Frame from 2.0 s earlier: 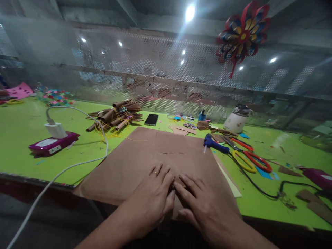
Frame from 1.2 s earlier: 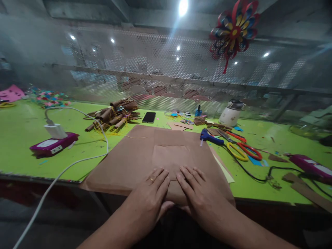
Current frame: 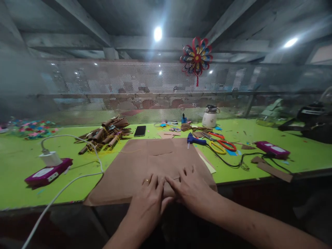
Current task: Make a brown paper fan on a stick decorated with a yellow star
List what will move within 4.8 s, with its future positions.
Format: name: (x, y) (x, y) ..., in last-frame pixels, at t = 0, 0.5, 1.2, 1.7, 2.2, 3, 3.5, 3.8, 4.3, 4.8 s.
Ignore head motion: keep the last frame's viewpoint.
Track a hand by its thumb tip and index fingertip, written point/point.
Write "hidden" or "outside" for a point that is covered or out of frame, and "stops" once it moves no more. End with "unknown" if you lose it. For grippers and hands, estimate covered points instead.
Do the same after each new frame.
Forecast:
red and black utility knife: (215, 136) (215, 136) (215, 136) (216, 129) (210, 137) (197, 156) (193, 150) (197, 153) (200, 155) (206, 170)
left hand: (169, 196)/(166, 182) (173, 183)/(165, 184) (164, 180)/(170, 183) (167, 180)/(170, 184) (167, 181)/(170, 184) (166, 184)/(170, 186) (164, 185)/(170, 186) (163, 185)/(169, 187) (172, 181)/(169, 187) (174, 169)/(174, 173)
right hand: (175, 197)/(168, 177) (183, 197)/(185, 178) (222, 139)/(225, 144) (214, 135)/(217, 135) unknown

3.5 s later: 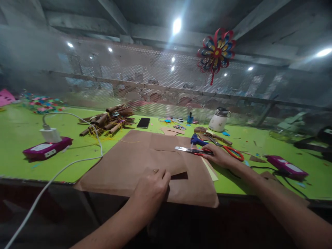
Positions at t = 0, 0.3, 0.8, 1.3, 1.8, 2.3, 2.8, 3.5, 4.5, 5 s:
red and black utility knife: (196, 151) (200, 156) (203, 158) (210, 179) (211, 180) (213, 183) (209, 183) (208, 188) (202, 194) (193, 195)
long brown paper strip: (168, 156) (168, 157) (169, 160) (173, 161) (174, 161) (174, 162) stops
left hand: (160, 183)/(166, 185) (159, 183)/(165, 186) (169, 180)/(165, 186) (173, 168)/(173, 172) (174, 168)/(176, 169) (175, 170)/(178, 168) stops
right hand: (203, 156)/(201, 152) (206, 158)/(204, 155) (209, 162)/(206, 158) (214, 180)/(206, 173) (217, 182)/(207, 175) (218, 184)/(207, 177) (217, 185)/(207, 178) (218, 188)/(207, 180) (213, 193)/(203, 185) (207, 194)/(197, 186)

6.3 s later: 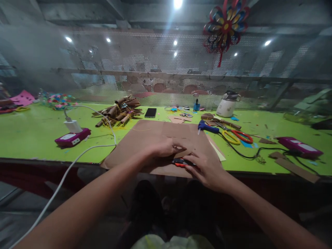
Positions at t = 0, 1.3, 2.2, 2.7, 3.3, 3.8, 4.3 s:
red and black utility knife: (180, 163) (232, 125) (240, 135) stops
long brown paper strip: (179, 143) (176, 134) (172, 136) (187, 153) (192, 170) (191, 168) (190, 172)
small brown paper piece: hidden (180, 151) (175, 156) (167, 153) (180, 138) (183, 140) (183, 142)
left hand: (182, 151)/(187, 151) (188, 165)/(177, 159) (171, 164)/(173, 163) (153, 151)/(153, 154) (175, 151)/(176, 151) (171, 150)/(171, 155) (172, 153)/(171, 158)
right hand: (190, 168)/(182, 163) (234, 127)/(238, 124) (173, 131)/(164, 128) (181, 142)/(184, 140) (195, 144)/(204, 146) (203, 146)/(200, 143) (201, 154)/(194, 156)

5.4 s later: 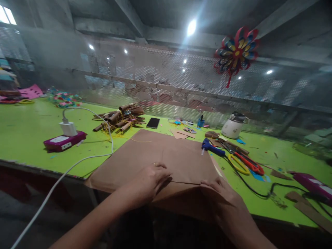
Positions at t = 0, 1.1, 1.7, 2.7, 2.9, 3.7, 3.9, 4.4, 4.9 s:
long brown paper strip: (179, 194) (188, 205) (189, 173) (181, 167) stops
left hand: (169, 178)/(174, 181) (158, 193)/(174, 182) (165, 179)/(167, 182) (163, 169)/(163, 177) (162, 171)/(164, 178) stops
right hand: (216, 198)/(199, 189) (214, 197)/(202, 187) (210, 183)/(206, 192) (200, 173)/(198, 161) (200, 176)/(197, 168) (202, 181)/(198, 177) (201, 181)/(198, 180) (201, 179)/(196, 176) (200, 176)/(195, 176)

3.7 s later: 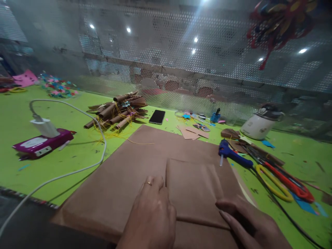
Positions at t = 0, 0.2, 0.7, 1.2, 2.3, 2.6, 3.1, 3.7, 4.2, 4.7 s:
long brown paper strip: (194, 192) (193, 192) (194, 190) (192, 190) (195, 192) (196, 198) (199, 198) (195, 197) (198, 196) (199, 192)
left hand: (165, 200)/(171, 207) (165, 201)/(171, 206) (166, 201)/(171, 207) (166, 198)/(170, 208) (208, 239)/(201, 220) (204, 240)/(199, 224) outside/(206, 237) outside/(195, 229) (174, 239)/(177, 223) (209, 216)/(184, 208)
right hand: (225, 214)/(218, 205) (225, 216)/(218, 211) (223, 211)/(214, 202) (223, 207)/(213, 202) (225, 206)/(221, 210) (215, 245)/(203, 223) outside/(202, 225) outside/(219, 226) outside/(229, 223) outside/(210, 221)

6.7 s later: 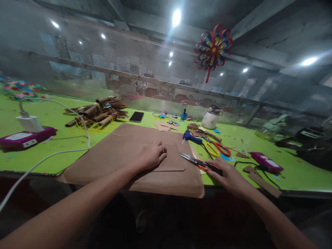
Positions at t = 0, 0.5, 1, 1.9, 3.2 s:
red and black utility knife: (202, 165) (205, 169) (205, 171) (202, 176) (183, 178)
right hand: (209, 170)/(203, 163) (213, 174)/(206, 166) (209, 177)/(200, 168) (208, 179)/(198, 171) (192, 184)/(184, 176)

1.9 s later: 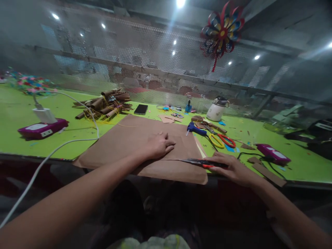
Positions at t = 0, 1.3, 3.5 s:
red and black utility knife: (204, 163) (184, 165) (214, 130)
right hand: (210, 166)/(200, 159) (194, 169)/(187, 163) (214, 130)/(212, 129)

